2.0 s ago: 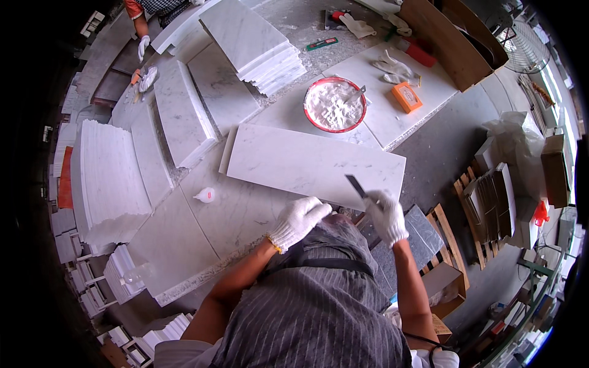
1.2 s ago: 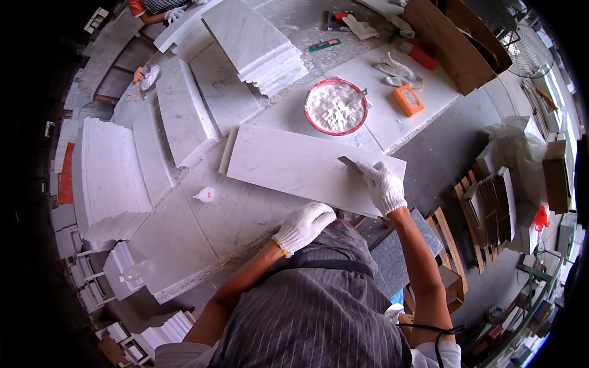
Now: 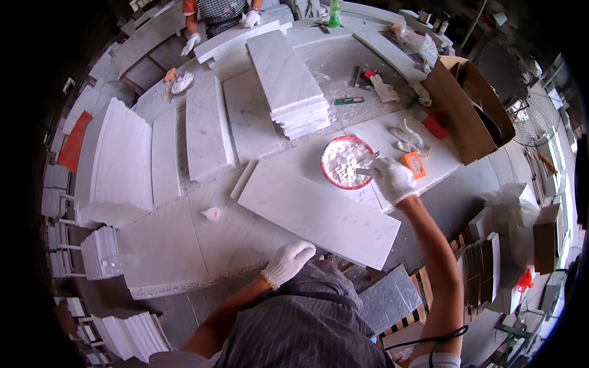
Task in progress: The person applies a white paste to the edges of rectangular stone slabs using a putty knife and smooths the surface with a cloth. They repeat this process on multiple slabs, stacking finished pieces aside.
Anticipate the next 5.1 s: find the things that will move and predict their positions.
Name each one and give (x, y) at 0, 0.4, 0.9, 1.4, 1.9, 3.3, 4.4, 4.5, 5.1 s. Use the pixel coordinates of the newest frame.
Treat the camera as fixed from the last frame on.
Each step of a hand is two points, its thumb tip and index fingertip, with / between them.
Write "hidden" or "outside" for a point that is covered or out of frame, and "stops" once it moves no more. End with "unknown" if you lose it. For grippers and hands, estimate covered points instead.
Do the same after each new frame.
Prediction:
metal putty knife: (366, 172) (357, 174) stops
rectangular white marble slab: (318, 212) (318, 212) (315, 217) (315, 218) (312, 213) (347, 203) (339, 207) (330, 206) (317, 212)
small flat scraper blade: hidden hidden hidden hidden hidden hidden (183, 216) (213, 225) (350, 215)
left hand: (312, 251)/(311, 249) (314, 216)/(312, 207) (313, 208)/(311, 197) (310, 205)/(309, 198) (316, 217)/(315, 206) (246, 239)/(244, 233) (183, 226)/(185, 221) (210, 231)/(211, 224) (342, 224)/(346, 219)
right hand: (372, 170)/(373, 168) (359, 170)/(361, 163) (403, 197)/(405, 194) (390, 197)/(390, 195) (394, 204)/(401, 195) (413, 219)/(399, 218) (397, 230)/(403, 221) (404, 221)/(400, 223) (395, 225)/(386, 229)

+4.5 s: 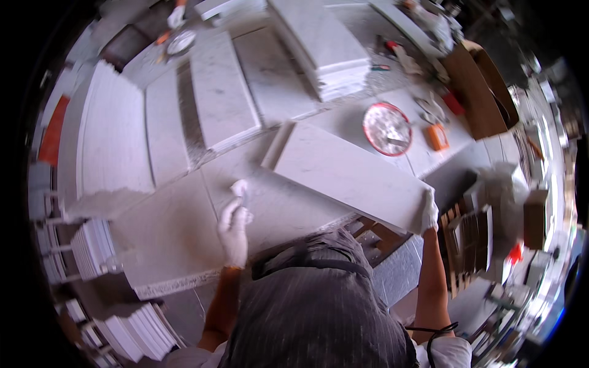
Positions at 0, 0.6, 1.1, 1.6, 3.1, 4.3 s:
small flat scraper blade: (246, 200) (397, 186) (401, 182) (400, 230) (373, 192) (338, 121)
left hand: (243, 208)/(243, 199) (386, 194)/(389, 189) (389, 190)/(393, 187) (385, 228)/(385, 226) (362, 199)/(362, 195) (336, 128)/(335, 123)
right hand: (431, 193)/(422, 195) (426, 196)/(414, 200) stops

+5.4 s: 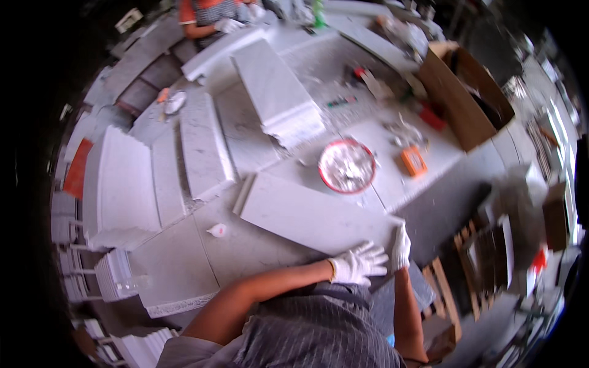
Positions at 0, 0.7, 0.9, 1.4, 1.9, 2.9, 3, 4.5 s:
rectangular white marble slab: (320, 218) (321, 219) (324, 218) (325, 221) (332, 216) (247, 224) (239, 225) (76, 219)
left hand: (367, 287)/(385, 270) (334, 261)/(335, 266) (333, 253)/(334, 260) (334, 250)/(337, 253) (336, 247)/(337, 247) (250, 273)/(255, 267) (243, 277)/(249, 269) (71, 219)/(74, 215)
right hand: (403, 226)/(392, 227) (401, 227)/(408, 218) (403, 223)/(409, 218) (397, 247)/(400, 247) (387, 240)/(396, 240) (306, 249)/(308, 242) (296, 249)/(298, 242) (187, 250)/(182, 244)

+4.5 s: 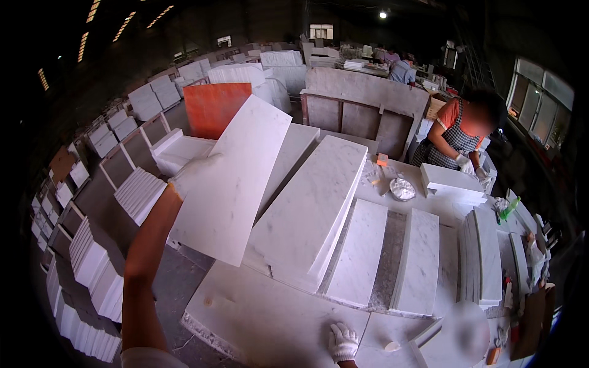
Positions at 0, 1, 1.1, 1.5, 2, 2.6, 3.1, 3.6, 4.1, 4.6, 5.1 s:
rectangular white marble slab: (230, 178) (260, 160) (259, 163) (261, 166) (259, 168) (337, 197) stops
left hand: (218, 164)/(223, 165) (254, 148)/(255, 157) (253, 151)/(251, 161) (258, 153)/(249, 163) (261, 152)/(248, 161) (265, 127)/(255, 130) (378, 217)/(377, 207) (412, 343)/(427, 329) outside outside outside
right hand: (330, 334)/(331, 327) (332, 331)/(333, 323) (332, 332)/(332, 323) (333, 332)/(334, 323) (334, 331)/(333, 323) (333, 334)/(333, 327) (330, 332)/(332, 324) (325, 366)/(324, 358) outside (406, 353)/(418, 336) (424, 348)/(438, 334)

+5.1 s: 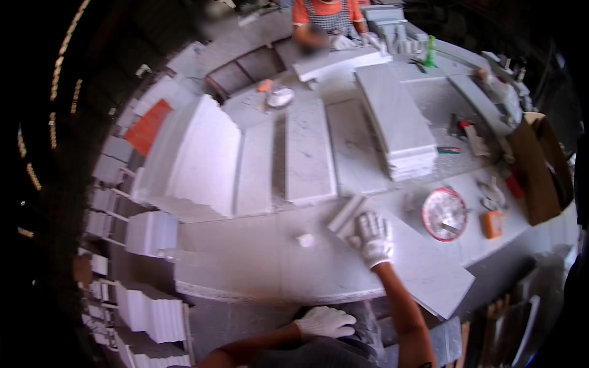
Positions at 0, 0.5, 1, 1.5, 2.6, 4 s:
metal putty knife: (449, 228) (449, 228) (449, 228) (449, 228) (449, 228) (439, 221)
small white glue bottle: (306, 240) (306, 240) (306, 240) (306, 240) (299, 244) (353, 262)
left hand: (350, 332)/(349, 322) (343, 325)/(341, 315) (342, 329)/(341, 320) (334, 322)/(332, 313) (307, 256)/(295, 244) (358, 270)/(356, 261)
right hand: (352, 238)/(363, 217) (442, 279)/(461, 268) (383, 252)/(395, 235) (419, 264)/(437, 253) (455, 295)/(465, 292) (449, 227)/(449, 223)

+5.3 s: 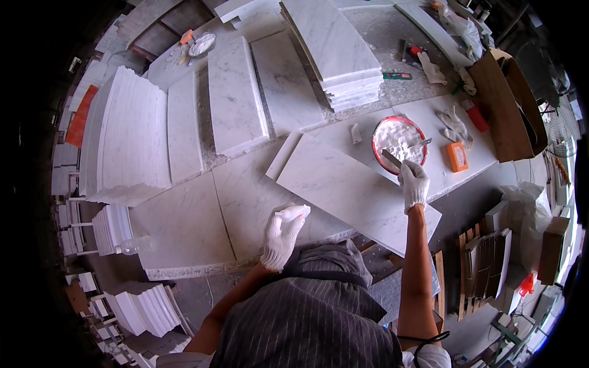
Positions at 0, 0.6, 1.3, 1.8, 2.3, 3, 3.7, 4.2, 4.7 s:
metal putty knife: (393, 160) (331, 182) (320, 183) (329, 203) (322, 189) (308, 185) (309, 187) (307, 187) (336, 190)
small white glue bottle: (291, 213) (262, 209) (263, 220) (267, 218) (266, 219) (265, 220) (258, 217) (264, 203) (272, 197)
left hand: (301, 219)/(296, 209) (274, 213)/(268, 204) (279, 223)/(271, 214) (281, 221)/(274, 212) (280, 223)/(272, 214) (279, 224)/(271, 216) (272, 218)/(264, 211) (275, 206)/(267, 198) (277, 204)/(269, 191)
right hand: (405, 166)/(403, 163) (347, 186)/(346, 183) (334, 190)/(343, 177) (325, 218)/(323, 217) (326, 201)/(325, 184) (314, 195)/(309, 181) (315, 198)/(310, 185) (314, 198)/(308, 184) (338, 202)/(337, 188)

